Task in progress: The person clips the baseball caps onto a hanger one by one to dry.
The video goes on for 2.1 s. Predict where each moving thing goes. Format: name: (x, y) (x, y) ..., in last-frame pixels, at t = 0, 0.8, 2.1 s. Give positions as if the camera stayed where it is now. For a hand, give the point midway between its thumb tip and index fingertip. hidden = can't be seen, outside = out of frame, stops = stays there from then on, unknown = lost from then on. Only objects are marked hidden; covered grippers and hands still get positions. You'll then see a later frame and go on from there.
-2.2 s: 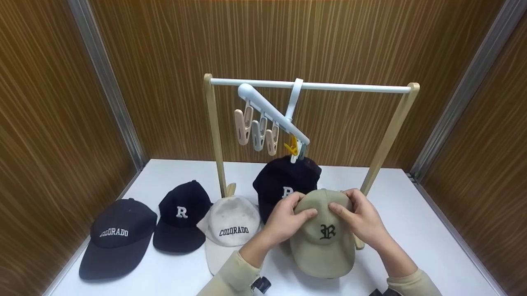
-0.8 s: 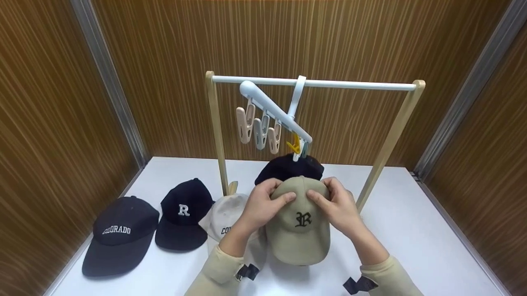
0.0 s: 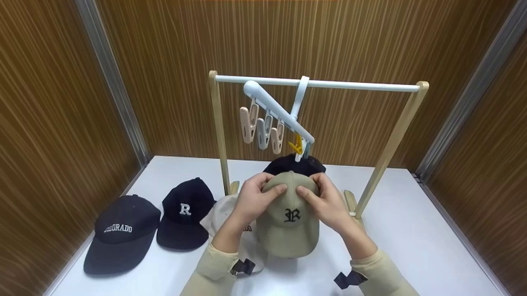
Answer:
olive green baseball cap with black letter: (289, 215) (287, 206) (284, 203)
left hand: (288, 183) (289, 173) (284, 170)
right hand: (306, 185) (304, 177) (304, 148)

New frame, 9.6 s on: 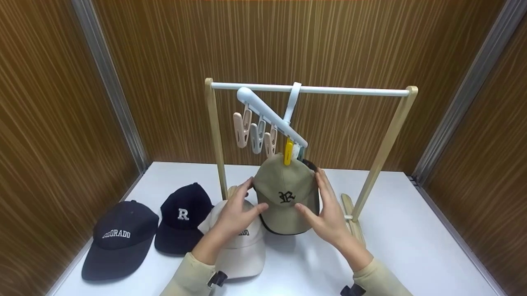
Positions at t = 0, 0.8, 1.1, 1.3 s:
left hand: (264, 188) (260, 191) (253, 190) (247, 189)

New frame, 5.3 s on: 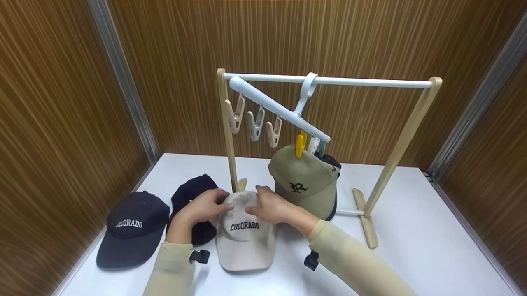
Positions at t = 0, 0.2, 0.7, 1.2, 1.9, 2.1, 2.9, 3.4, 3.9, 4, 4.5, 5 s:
white COLORADO baseball cap: (245, 230) (244, 231) (244, 230) (242, 233) (240, 234) (238, 234) (239, 233) (243, 231) (252, 229) (254, 227) (261, 222) (266, 214)
left hand: (236, 199) (236, 201) (237, 208) (235, 207) (235, 206) (235, 204) (233, 201) (239, 197) (248, 190) (250, 190) (256, 185) (258, 177)
right hand: (257, 194) (257, 196) (257, 200) (259, 205) (255, 203) (255, 202) (256, 199) (261, 196) (269, 192) (271, 192) (279, 187) (283, 176)

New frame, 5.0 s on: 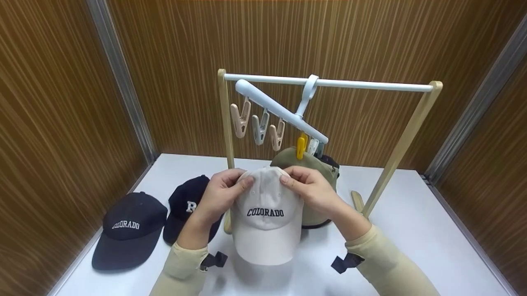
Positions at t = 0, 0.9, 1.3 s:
white COLORADO baseball cap: (266, 216) (267, 202) (268, 202)
left hand: (258, 179) (258, 162) (259, 161)
right hand: (284, 179) (283, 158) (279, 139)

